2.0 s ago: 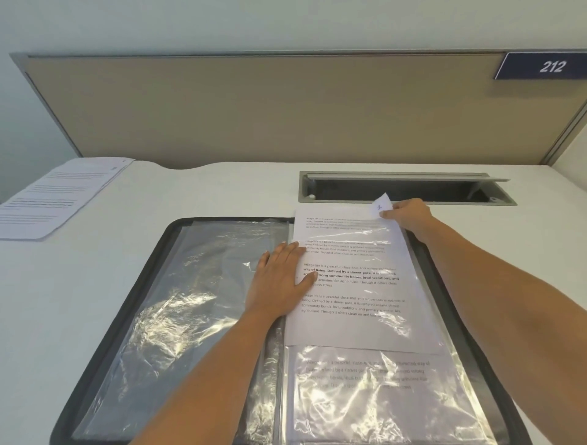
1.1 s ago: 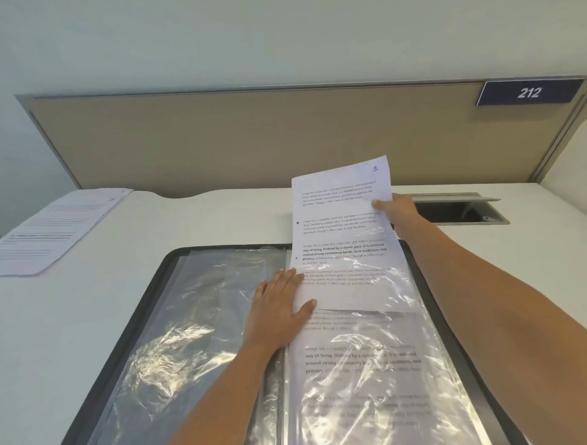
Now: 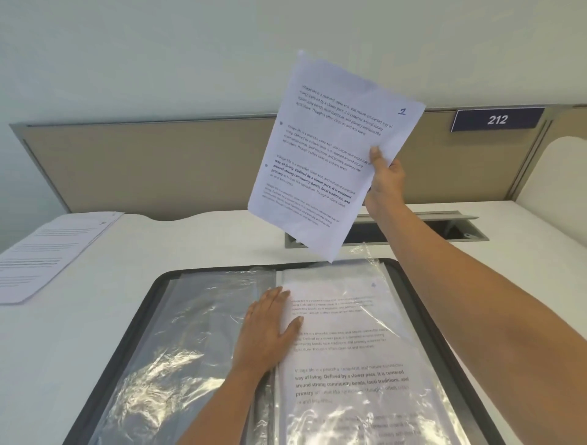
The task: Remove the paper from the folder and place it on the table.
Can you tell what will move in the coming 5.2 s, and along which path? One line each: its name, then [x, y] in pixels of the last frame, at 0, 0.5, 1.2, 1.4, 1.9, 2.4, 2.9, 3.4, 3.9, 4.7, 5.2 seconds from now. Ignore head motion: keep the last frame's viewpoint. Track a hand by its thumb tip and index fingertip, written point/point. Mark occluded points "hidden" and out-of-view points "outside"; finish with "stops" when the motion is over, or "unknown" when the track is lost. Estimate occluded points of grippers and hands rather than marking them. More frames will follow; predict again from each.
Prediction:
printed paper sheet numbered 3: [328, 156] [328, 159] [280, 342] [273, 351] [181, 331] [3, 323] outside [4, 276] [10, 276] stops
left hand: [299, 317]/[289, 286] [253, 293]/[256, 292] [220, 363]/[224, 346] [209, 371]/[214, 361] [101, 357]/[105, 353] outside outside outside outside [16, 315]/[22, 305] [163, 337]/[165, 324]
right hand: [367, 150]/[369, 150] [382, 156]/[380, 151] [331, 317]/[329, 314] [332, 344]/[333, 338] [256, 318]/[257, 314] [89, 312]/[85, 306] [30, 282]/[25, 278] [60, 268]/[55, 265] [67, 265]/[65, 266] [93, 300]/[98, 303] [262, 316]/[265, 311]

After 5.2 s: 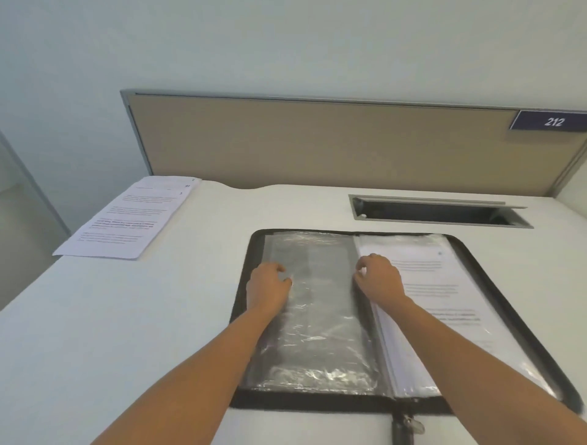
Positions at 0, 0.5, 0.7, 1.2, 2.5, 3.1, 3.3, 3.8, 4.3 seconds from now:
clear plastic sleeve: [438, 305] [438, 305] [420, 309] [417, 319] [317, 314] [326, 312] [326, 313] [312, 308] [311, 309]
left hand: [287, 275]/[283, 267] [355, 296]/[332, 278] [351, 300]/[329, 280] [351, 298]/[333, 284] [293, 294]/[286, 280] [345, 292]/[349, 289] [374, 306]/[358, 294] [317, 275]/[299, 257] [313, 269]/[292, 265]
right hand: [360, 268]/[359, 265] [442, 290]/[452, 271] [447, 289]/[450, 272] [428, 287]/[424, 283] [422, 288]/[418, 290] [426, 299]/[413, 287] [432, 301]/[414, 286] stops

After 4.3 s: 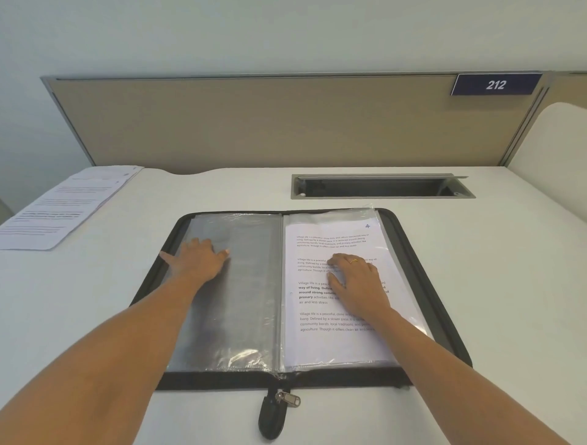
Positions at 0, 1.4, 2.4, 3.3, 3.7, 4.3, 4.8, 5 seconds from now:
printed paper sheet numbered 4: [343, 285] [343, 285] [343, 285] [342, 283] [338, 255] [336, 241] [336, 224] [335, 219]
clear plastic sleeve: [227, 289] [221, 279] stops
left hand: [225, 249]/[209, 246] [306, 248]/[296, 227] [305, 242]/[299, 230] [306, 242]/[299, 230] [307, 238]/[299, 223] [308, 243]/[300, 226] stops
right hand: [331, 272]/[327, 260] [345, 237]/[350, 217] [318, 217]/[322, 215] [328, 233]/[334, 223] [324, 209]/[322, 204] [360, 200]/[371, 198] [359, 181]/[362, 179] [352, 179]/[355, 179]

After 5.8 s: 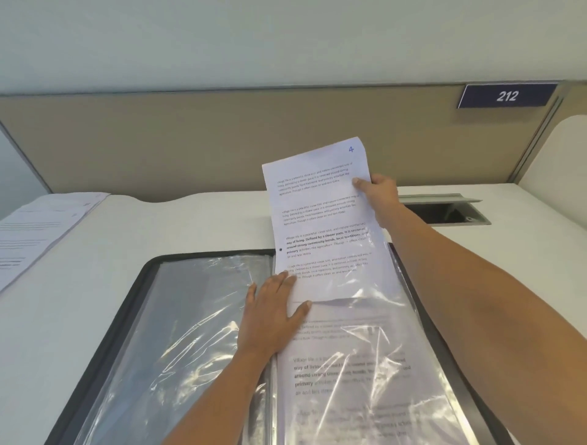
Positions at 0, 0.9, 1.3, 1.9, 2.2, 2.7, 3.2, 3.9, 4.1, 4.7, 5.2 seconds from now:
printed paper sheet numbered 4: [328, 228] [320, 103] [283, 181] [245, 312] [178, 317] [28, 317] outside outside outside outside outside
left hand: [306, 301]/[294, 270] [302, 278]/[296, 259] [141, 225]/[169, 226] [154, 335]/[156, 325] [76, 337]/[82, 328] outside outside outside outside outside outside
right hand: [353, 182]/[358, 184] [386, 92]/[389, 92] [355, 141]/[350, 139] [310, 259]/[306, 252] [260, 282]/[258, 280] [112, 282]/[112, 275] [13, 277]/[10, 271] [34, 255]/[31, 251] [38, 254]/[37, 250] [43, 250]/[42, 248] [48, 264]/[38, 265]

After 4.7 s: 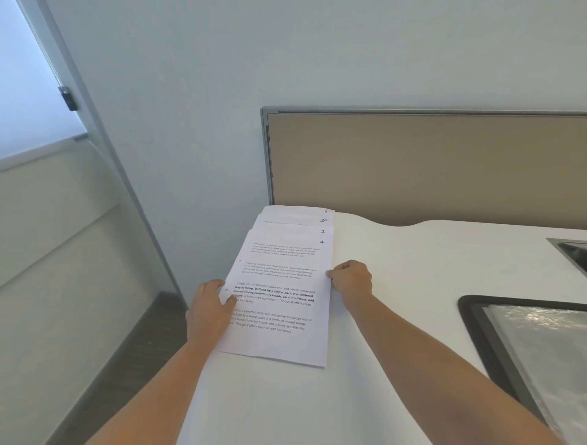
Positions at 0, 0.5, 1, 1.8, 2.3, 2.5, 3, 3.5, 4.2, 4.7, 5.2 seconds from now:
printed paper sheet numbered 4: [280, 289] [278, 286] [265, 280] stops
left hand: [233, 294]/[221, 281] [240, 292]/[229, 283] [289, 313]/[278, 303] outside outside outside outside outside outside outside/[562, 374] outside
right hand: [329, 272]/[336, 272] [345, 290]/[345, 291] [369, 336]/[367, 326] outside outside outside outside outside outside outside outside

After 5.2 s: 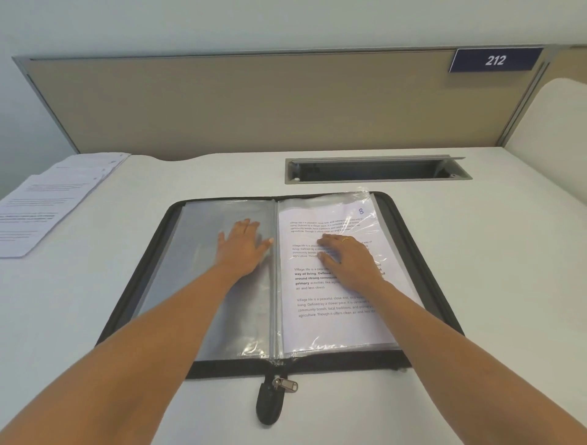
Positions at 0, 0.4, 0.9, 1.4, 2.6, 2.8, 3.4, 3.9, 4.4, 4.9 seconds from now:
printed paper sheet numbered 5: [338, 269] [338, 269] [338, 269] [338, 269] [334, 244] [335, 230] [334, 220] [332, 208] [325, 152] [349, 75]
left hand: [269, 237]/[256, 220] [304, 240]/[293, 218] [304, 238]/[292, 225] [300, 239]/[291, 225] [303, 237]/[291, 221] stops
right hand: [319, 252]/[317, 239] [337, 226]/[334, 226] [341, 209]/[343, 193] [306, 203]/[319, 207] [322, 189]/[325, 187] [324, 172]/[326, 171] [350, 162]/[358, 163] [348, 181]/[359, 181] [357, 124]/[357, 122] [386, 70]/[388, 68]

